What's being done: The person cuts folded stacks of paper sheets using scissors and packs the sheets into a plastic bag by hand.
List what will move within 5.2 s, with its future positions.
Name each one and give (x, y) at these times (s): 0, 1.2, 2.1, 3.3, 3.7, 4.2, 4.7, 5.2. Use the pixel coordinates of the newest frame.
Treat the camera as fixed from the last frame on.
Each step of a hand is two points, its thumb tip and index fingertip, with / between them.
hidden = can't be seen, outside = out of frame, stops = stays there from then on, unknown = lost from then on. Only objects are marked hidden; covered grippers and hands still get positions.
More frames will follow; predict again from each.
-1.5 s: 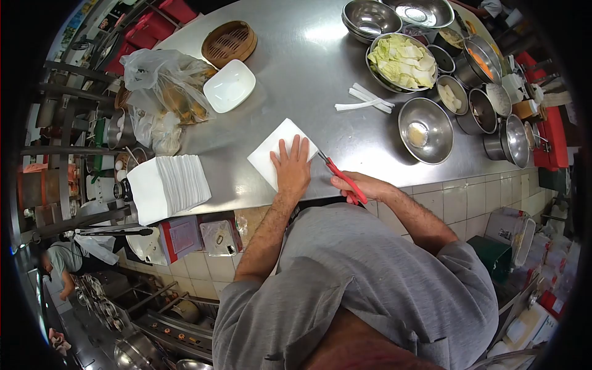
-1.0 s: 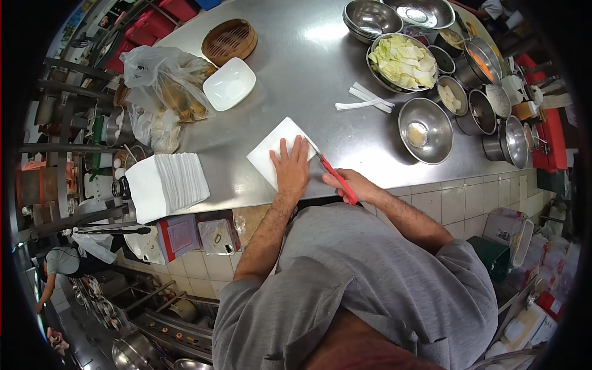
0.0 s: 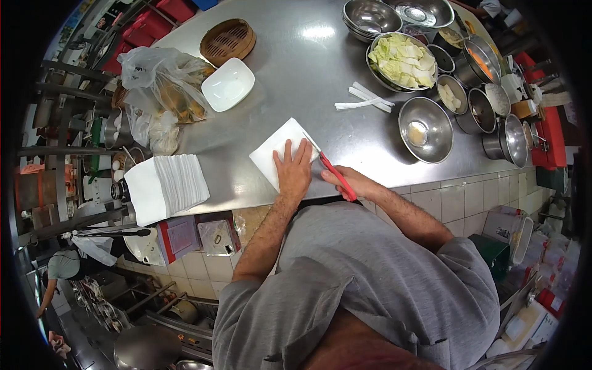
red-handled scissors: (332, 169) (336, 170) (345, 171) (342, 170) (341, 171) (342, 170) stops
folded white paper sheets: (284, 153) (290, 158) (306, 171) (310, 173) (312, 175) (313, 178) stops
left hand: (310, 164)/(309, 144) (316, 169)/(316, 149) (304, 148)/(301, 125) (307, 147)/(300, 127) (312, 149)/(306, 131) (312, 149)/(314, 151) (314, 150)/(317, 153) unknown
right hand: (323, 173)/(330, 181) (323, 176)/(334, 178) (340, 193)/(354, 171) (337, 187)/(347, 170) (336, 190)/(346, 176) (334, 185)/(341, 173) (331, 181)/(337, 169) (332, 179)/(334, 168)

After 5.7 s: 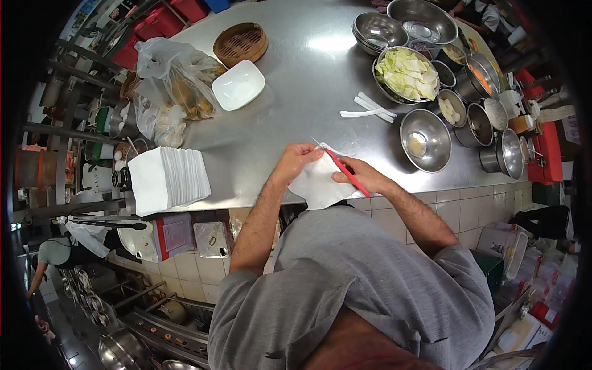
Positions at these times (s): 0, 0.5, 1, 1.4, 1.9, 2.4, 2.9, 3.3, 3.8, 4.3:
red-handled scissors: (342, 168) (345, 127) (351, 129) stops
folded white paper sheets: (320, 180) (310, 172) (320, 171) (319, 176) (322, 174) (319, 172) (318, 163) (300, 154) (145, 184) (148, 183)
white paper strip: (337, 153) (352, 116) stops
left hand: (321, 152)/(323, 155) (291, 150)/(295, 145) (286, 147)/(290, 141) (286, 130)/(304, 145) (286, 133)/(301, 145) (283, 133)/(310, 138) (291, 137)/(303, 144) (278, 157)/(278, 154) (132, 185)/(133, 185) (137, 184)/(134, 182)
right hand: (332, 177)/(336, 167) (352, 139)/(356, 122) (329, 148)/(324, 143) (325, 138)/(308, 149) (327, 137)/(311, 149) (324, 142)/(314, 151) (324, 140)/(319, 146) (321, 130)/(312, 131) (304, 159)/(303, 161) (297, 180)/(296, 175)

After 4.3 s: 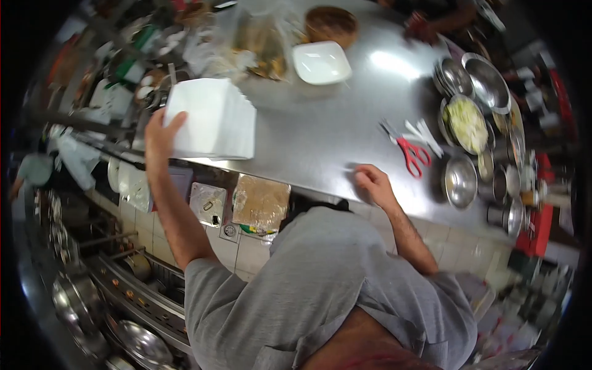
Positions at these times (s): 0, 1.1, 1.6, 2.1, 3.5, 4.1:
clear plastic bag: hidden hidden hidden (351, 211) (424, 212) (352, 146)
left hand: (183, 114)/(175, 110) (273, 250)/(260, 236) (285, 237)/(274, 222) (325, 229)/(323, 201) (401, 225)/(394, 184) (330, 168)/(319, 145)
right hand: (358, 176)/(356, 172) (365, 184)/(369, 182) (363, 183)/(365, 181) (365, 198)/(361, 194) (443, 198)/(445, 187) (358, 168)/(384, 128)

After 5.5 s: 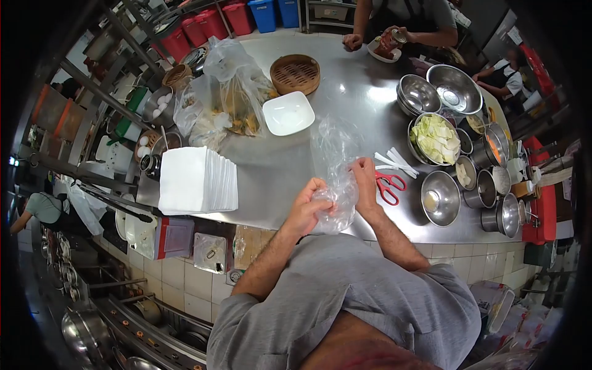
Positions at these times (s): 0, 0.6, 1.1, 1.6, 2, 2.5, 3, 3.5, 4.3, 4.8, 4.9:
clear plastic bag: (336, 180) (333, 185) (323, 173) (326, 173) (328, 178) (315, 185) (320, 173) (316, 178) (312, 175) stops
pair of white paper strips: (402, 163) (402, 163) (402, 163) (402, 163) (402, 163) (402, 163) (402, 163) (402, 163) (402, 163) (391, 160) (380, 165)
left hand: (326, 200)/(321, 188) (320, 184)/(317, 167) (299, 170)/(296, 163) (314, 180)/(304, 163) (321, 193)/(318, 182) (299, 181)/(289, 158) (313, 173)/(307, 164) (292, 180)/(286, 173) (315, 189)/(314, 168) (312, 184)/(309, 167) (307, 184)/(304, 170)
right hand: (355, 175)/(350, 165) (352, 181)/(354, 162) (334, 201)/(326, 183) (345, 177)/(342, 168) (346, 177)/(349, 167) (326, 189)/(323, 178) (332, 172)/(346, 145) (332, 173)/(336, 153) (328, 178)/(318, 163) (396, 169)/(396, 159) (387, 173)/(384, 163)

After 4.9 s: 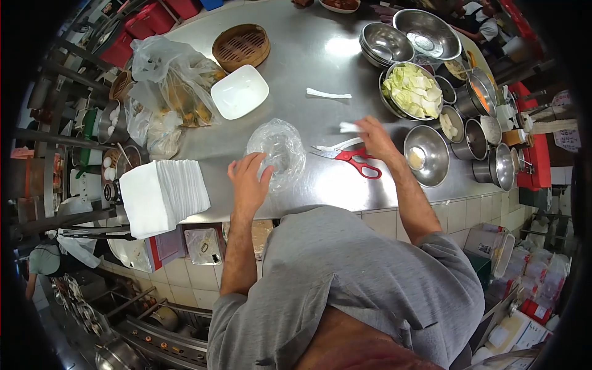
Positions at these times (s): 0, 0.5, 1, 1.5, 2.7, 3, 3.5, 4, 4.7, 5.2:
pair of white paper strips: (352, 128) (330, 100) (323, 90) (391, 238) hidden hidden hidden hidden hidden hidden
left hand: (271, 169)/(264, 154) (262, 189)/(254, 180) (298, 213)/(291, 203) (381, 216)/(389, 204) (517, 253)/(515, 252) (523, 251)/(521, 251) (486, 218)/(483, 216) (479, 236)/(475, 234) (419, 270)/(413, 270) (375, 275)/(364, 276)
right hand: (362, 136)/(356, 126) (348, 107)/(342, 100) (338, 99)/(335, 94) (380, 231)/(377, 221) (516, 255)/(514, 252) (522, 254)/(519, 251) (491, 275)/(491, 274) (490, 258)/(489, 257) (456, 242)/(452, 236) (415, 245)/(405, 237)

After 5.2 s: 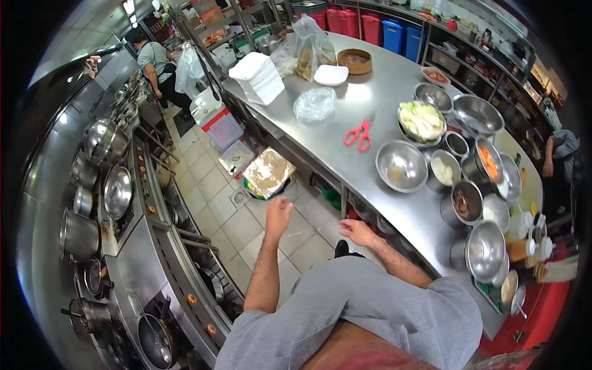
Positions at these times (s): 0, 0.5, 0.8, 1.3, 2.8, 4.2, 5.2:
thick stack of white paper sheets: (253, 74) (253, 74) (253, 74) (253, 74) (249, 69) (303, 113) (304, 102)
left hand: (291, 205)/(285, 200) (242, 98)/(244, 103) (232, 71)/(235, 79) (235, 69)/(230, 71) (249, 62)/(247, 49) (287, 75)/(298, 86) (292, 81)/(302, 84)
right hand: (342, 232)/(341, 223) (323, 158)/(323, 153) (319, 130)/(321, 131) (316, 121)/(318, 124) (258, 51)/(259, 57) (310, 83)/(308, 85) (307, 80)/(313, 80)

